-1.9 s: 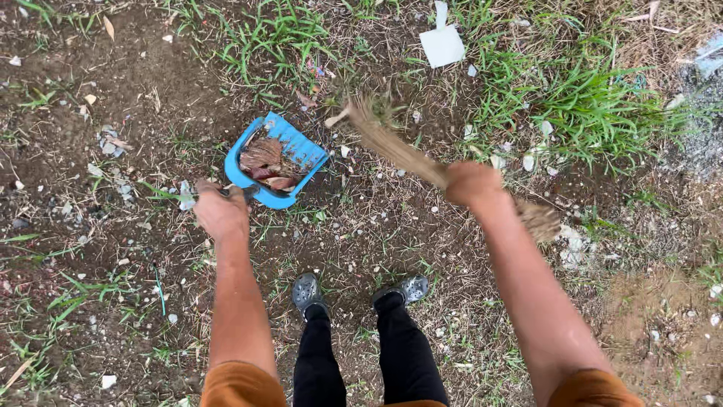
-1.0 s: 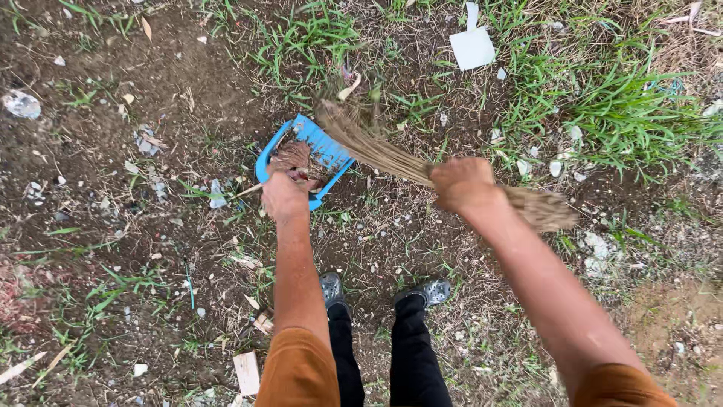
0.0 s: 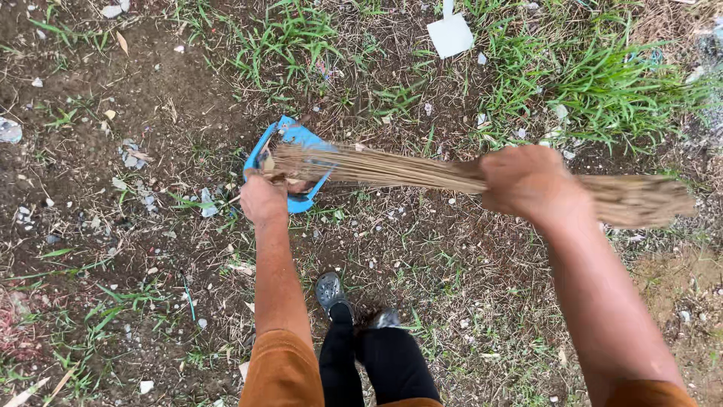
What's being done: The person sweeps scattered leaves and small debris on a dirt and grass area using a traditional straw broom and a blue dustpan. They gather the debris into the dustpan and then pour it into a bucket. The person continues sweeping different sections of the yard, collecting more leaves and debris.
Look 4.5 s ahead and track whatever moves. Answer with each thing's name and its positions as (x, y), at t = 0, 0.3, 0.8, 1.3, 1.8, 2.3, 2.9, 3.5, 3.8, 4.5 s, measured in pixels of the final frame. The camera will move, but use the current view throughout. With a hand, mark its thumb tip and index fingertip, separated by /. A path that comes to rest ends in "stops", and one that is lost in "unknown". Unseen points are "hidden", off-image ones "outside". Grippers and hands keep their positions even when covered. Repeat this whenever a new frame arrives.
blue dustpan with black handle: (289, 164) (304, 163) (298, 177) (282, 232) (274, 251) (268, 258) (258, 249) (214, 229) (171, 182) (110, 6)
straw broom: (486, 179) (504, 148) (414, 228) (386, 235) (449, 232) (378, 269) (323, 247) (250, 234) (207, 161) outside
clump of brown leaves and debris: (288, 171) (298, 166) (290, 186) (278, 233) (271, 253) (266, 259) (254, 251) (215, 230) (173, 189) (109, 8)
left hand: (282, 182)/(254, 177) (277, 180)/(258, 176) (257, 216)/(251, 216) (266, 283)/(255, 284) (227, 305)/(216, 309) (242, 316)/(241, 321) (234, 298)/(239, 305) (167, 256)/(175, 267) (139, 214)/(135, 219) (56, 26)/(73, 36)
right hand: (494, 188)/(499, 187) (509, 157)/(486, 141) (418, 235)/(416, 236) (392, 247)/(398, 237) (441, 255)/(447, 239) (388, 287)/(388, 281) (336, 259)/(340, 250) (254, 259)/(257, 239) (210, 182)/(212, 160) outside

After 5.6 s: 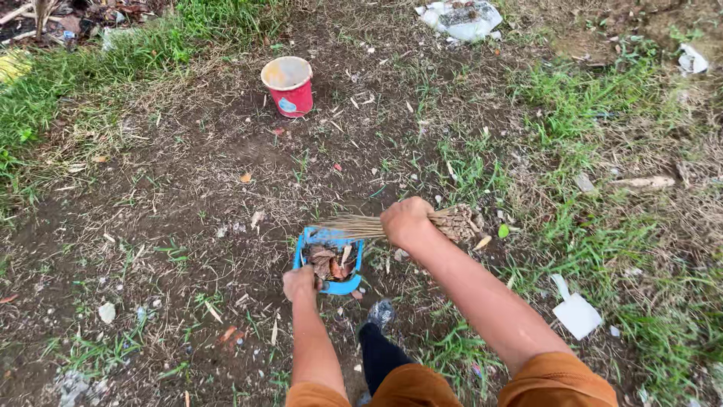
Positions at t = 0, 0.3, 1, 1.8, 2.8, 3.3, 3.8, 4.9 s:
blue dustpan with black handle: (330, 261) (311, 210) (273, 115) (258, 28) (261, 7) (259, 19) (261, 21) (267, 7)
straw broom: (395, 226) (377, 172) (333, 92) (314, 23) outside outside outside outside
clump of brown leaves and debris: (329, 263) (313, 221) (284, 138) (269, 60) (270, 37) (269, 49) (270, 49) (291, 66)
left hand: (308, 268)/(312, 275) (294, 213)/(298, 219) (264, 113)/(266, 122) (247, 32)/(248, 35) (250, 11)/(254, 14) (261, 41)/(258, 44) (267, 54)/(266, 57) (276, 52)/(273, 55)
right hand: (395, 226)/(396, 224) (381, 170)/(380, 168) (346, 98)/(347, 95) (323, 24)/(325, 27) outside outside/(316, 1) outside outside/(335, 1)

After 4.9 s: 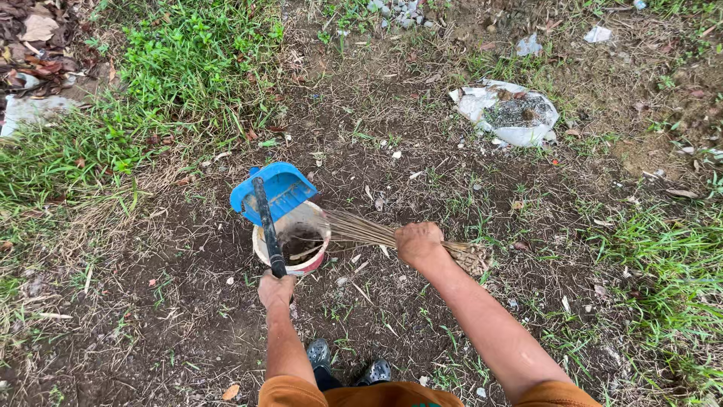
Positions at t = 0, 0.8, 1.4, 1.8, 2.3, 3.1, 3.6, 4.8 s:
blue dustpan with black handle: (272, 194) (281, 166) (341, 122) (363, 75) (368, 53) outside outside outside
straw broom: (398, 239) (429, 207) (455, 153) (472, 116) (467, 44) outside outside outside
left hand: (289, 279)/(283, 278) (300, 231)/(291, 233) (349, 149)/(347, 149) (369, 108)/(367, 110) (374, 61)/(374, 65) outside outside outside
right hand: (403, 239)/(409, 240) (440, 219)/(438, 216) (466, 161)/(456, 149) (479, 120)/(482, 121) (477, 49)/(478, 47) outside outside outside

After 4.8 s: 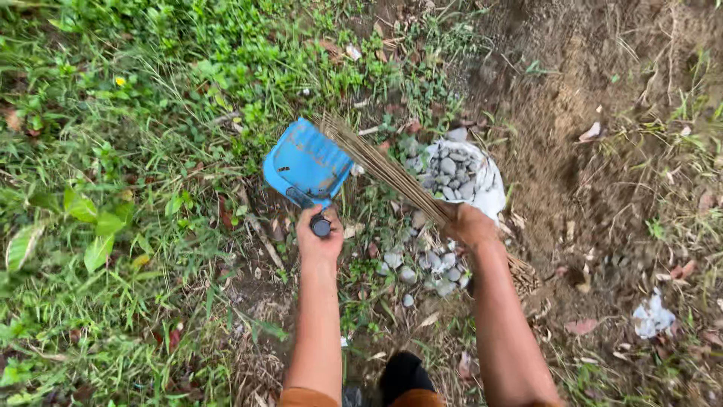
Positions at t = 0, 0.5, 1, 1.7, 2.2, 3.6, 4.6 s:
blue dustpan with black handle: (307, 165) (279, 79) (267, 1) (283, 9) outside (268, 3) outside
straw broom: (435, 207) (396, 112) (378, 39) (389, 9) outside outside outside
left hand: (316, 207)/(318, 209) (284, 123)/(286, 125) (267, 52)/(275, 56) (273, 26)/(277, 33) outside (267, 7)/(257, 6) outside
right hand: (443, 231)/(444, 211) (405, 127)/(410, 109) (388, 57)/(386, 39) (393, 17)/(391, 9) outside outside outside

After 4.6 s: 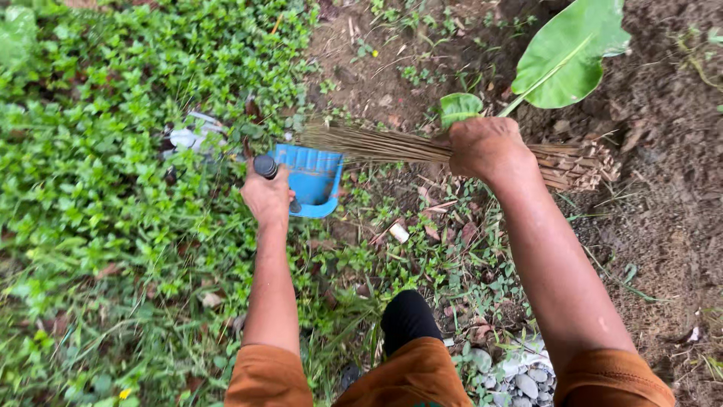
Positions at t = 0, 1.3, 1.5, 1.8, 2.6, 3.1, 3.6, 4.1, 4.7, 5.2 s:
blue dustpan with black handle: (305, 181) (314, 19) outside outside outside outside outside outside outside outside
straw broom: (452, 151) outside outside outside outside outside outside outside outside outside
left hand: (284, 163)/(268, 162) outside outside outside outside outside outside outside outside outside
right hand: (465, 159)/(467, 153) outside outside outside outside outside outside outside outside outside

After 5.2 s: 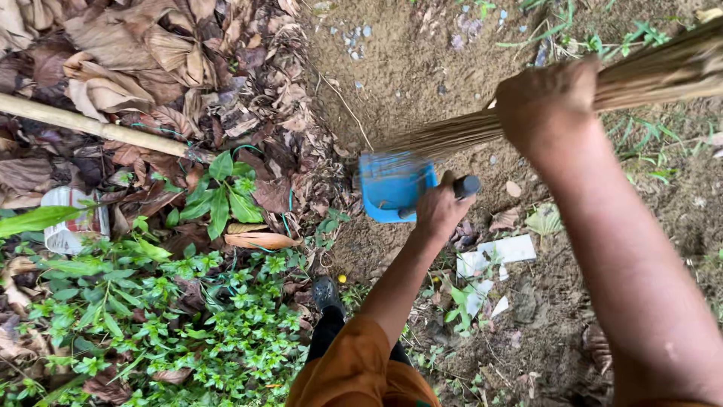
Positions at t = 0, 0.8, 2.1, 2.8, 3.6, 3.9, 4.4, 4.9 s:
blue dustpan with black handle: (398, 189) (423, 237) (392, 246) (393, 224) stops
straw broom: (537, 111) (502, 134) (539, 112) (444, 30) (365, 20) (354, 16) (336, 22) (352, 137)
handful of dry leaves: hidden hidden hidden hidden (280, 81) (280, 81) (286, 103) (280, 169)
left hand: (476, 191)/(455, 184) (468, 322)/(461, 291) (421, 243)/(416, 225) (421, 216)/(414, 188) (307, 111)/(276, 99) (317, 112)/(281, 95) (304, 141)/(303, 138) (294, 193)/(286, 191)
right hand: (514, 132)/(528, 127) (474, 160)/(478, 155) (521, 125)/(536, 116) (416, 37)/(432, 28) (376, 13)/(381, 17) outside (341, 14)/(346, 8) (352, 138)/(341, 130)

